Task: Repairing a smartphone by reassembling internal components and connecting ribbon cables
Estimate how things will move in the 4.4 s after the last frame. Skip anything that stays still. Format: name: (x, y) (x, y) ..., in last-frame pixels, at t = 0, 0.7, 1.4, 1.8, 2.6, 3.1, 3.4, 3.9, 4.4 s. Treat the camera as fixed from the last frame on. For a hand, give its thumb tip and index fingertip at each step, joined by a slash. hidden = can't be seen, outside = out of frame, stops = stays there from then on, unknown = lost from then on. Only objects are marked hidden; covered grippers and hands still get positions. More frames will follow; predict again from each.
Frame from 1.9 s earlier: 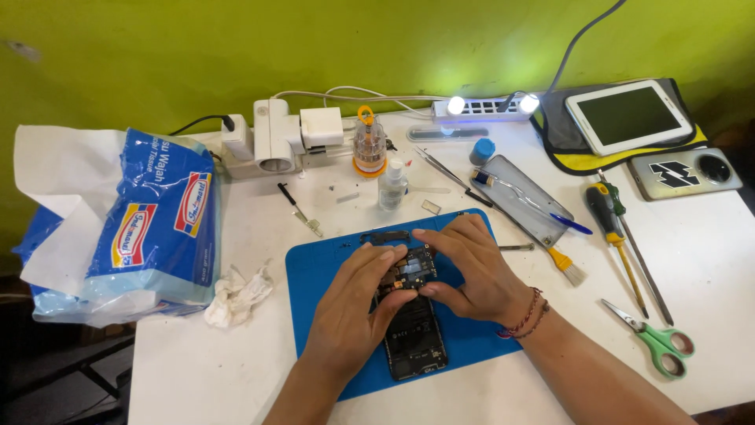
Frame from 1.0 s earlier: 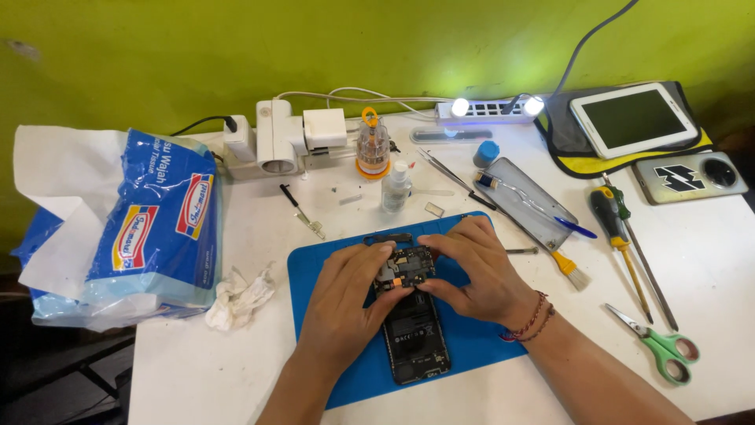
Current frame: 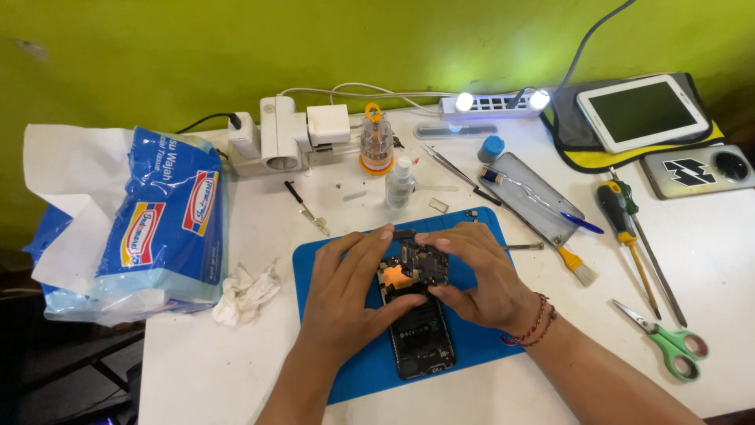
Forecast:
smartphone motherboard: (423, 262) (416, 277) (435, 268) (427, 301) (416, 260) (414, 268) (416, 270) (409, 263) (397, 254)
left hand: (424, 298)/(390, 239) (427, 302)/(401, 260) (424, 298)/(415, 271) (443, 331)/(423, 261) (402, 278)/(399, 255) (397, 276)/(390, 261) (416, 290)/(396, 252) (400, 277)/(393, 244) (389, 271)/(380, 241)
right hand: (434, 289)/(438, 248) (436, 297)/(422, 247) (465, 258)/(454, 272) (442, 280)/(428, 288) (438, 259)/(442, 237) (435, 265)/(440, 264) (441, 260)/(441, 264) (433, 255)/(429, 254) (410, 283)/(410, 274)

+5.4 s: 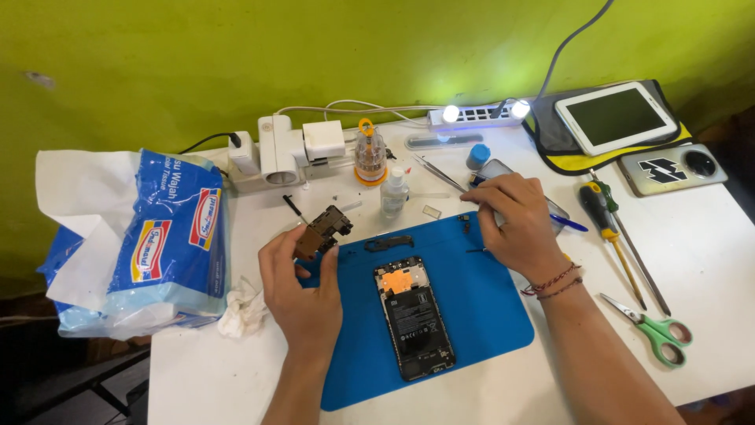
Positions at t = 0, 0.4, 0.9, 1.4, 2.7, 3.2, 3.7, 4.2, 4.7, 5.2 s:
smartphone motherboard: (322, 231) (324, 232) (340, 239) (388, 259) (387, 245) (381, 250) (386, 251) (383, 253) (378, 259) (380, 262)
small square camera module: (464, 217) (464, 217) hidden hidden hidden (402, 260) (402, 256) (399, 258) stops
left hand: (331, 248)/(307, 227) (337, 248)/(308, 228) (351, 256)/(326, 233) (392, 287)/(376, 245) (377, 265)/(373, 235) (388, 269)/(374, 243) (391, 270)/(388, 246) (396, 269)/(391, 256) (396, 265)/(389, 261) (403, 267)/(393, 269)
right hand: (483, 200)/(465, 199) (462, 233)/(462, 211) (464, 228)/(460, 220) (464, 224)/(463, 218) (404, 281)/(396, 273) (407, 269)/(408, 258) (406, 267)/(407, 253) (405, 269)/(403, 258) (406, 264)/(397, 257) (405, 267)/(399, 263)

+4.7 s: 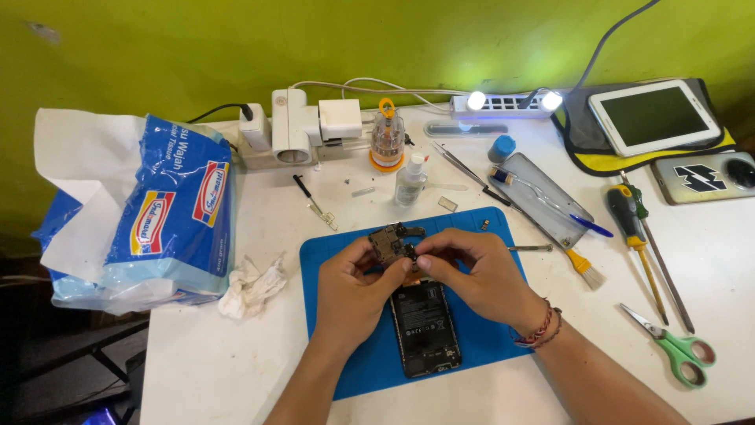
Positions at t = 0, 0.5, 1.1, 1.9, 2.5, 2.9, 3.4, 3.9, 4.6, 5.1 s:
smartphone motherboard: (392, 249) (394, 253) (395, 255) (387, 249) (390, 250) (397, 253) (398, 254) (406, 258) (406, 262) (404, 265)
tiny oblong camera module: (485, 224) (485, 224) (485, 224) hidden hidden (426, 248) (419, 250) stops
left hand: (410, 257)/(403, 252) (418, 260)/(407, 261) (422, 258)/(398, 272) (412, 265)/(400, 245) (415, 267)/(406, 248) (419, 264)/(409, 258) (410, 260)/(413, 256) (410, 256)/(412, 267) stops
right hand: (421, 257)/(412, 248) (419, 261)/(413, 256) (420, 263)/(419, 264) (492, 223)/(490, 209) (479, 227)/(480, 222) (435, 244)/(431, 235) (427, 246)/(425, 238) (420, 253)/(420, 247) (419, 256)/(419, 251) (423, 262)/(423, 246)

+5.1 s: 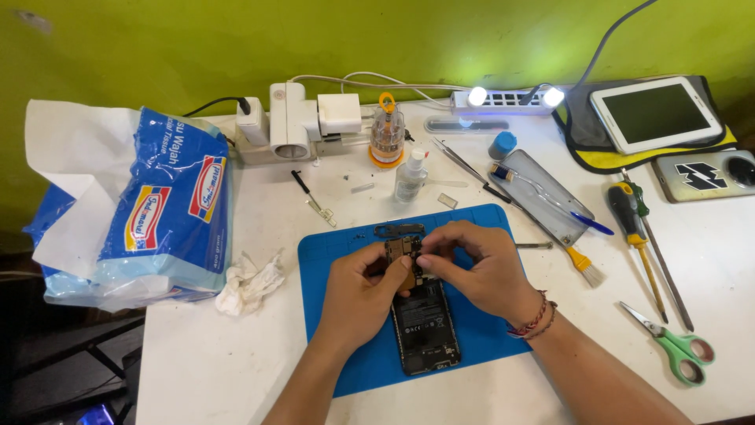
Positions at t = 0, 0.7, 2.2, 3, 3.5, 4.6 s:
smartphone motherboard: (403, 262) (403, 266) (390, 266) (401, 269) (409, 259) (414, 248)
left hand: (406, 253)/(413, 267) (409, 259)/(415, 271) (398, 257)/(403, 264) (405, 263)/(418, 246) (385, 247)/(414, 231) (405, 257)/(411, 235)
right hand: (423, 258)/(423, 243) (420, 262)/(421, 241) (427, 246)/(424, 228) (427, 256)/(424, 252) (437, 254)/(436, 247) (438, 252)/(420, 229)

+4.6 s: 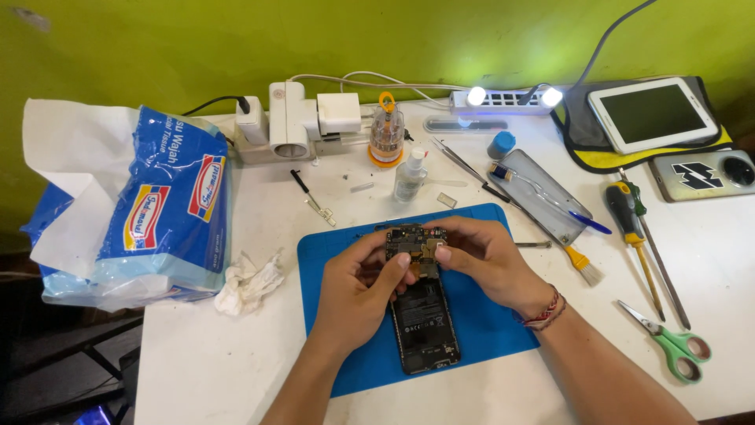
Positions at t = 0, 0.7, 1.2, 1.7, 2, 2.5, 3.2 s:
left hand: (406, 256)/(411, 235) (393, 255)/(399, 235) (385, 250)/(403, 239) (399, 256)/(390, 214) (395, 257)/(390, 215) (396, 263)/(393, 221) (390, 276)/(391, 233)
right hand: (438, 251)/(420, 228) (440, 244)/(419, 234) (437, 245)/(416, 233) (441, 230)/(425, 214) (439, 230)/(424, 211) (437, 256)/(429, 211) (432, 270)/(424, 231)

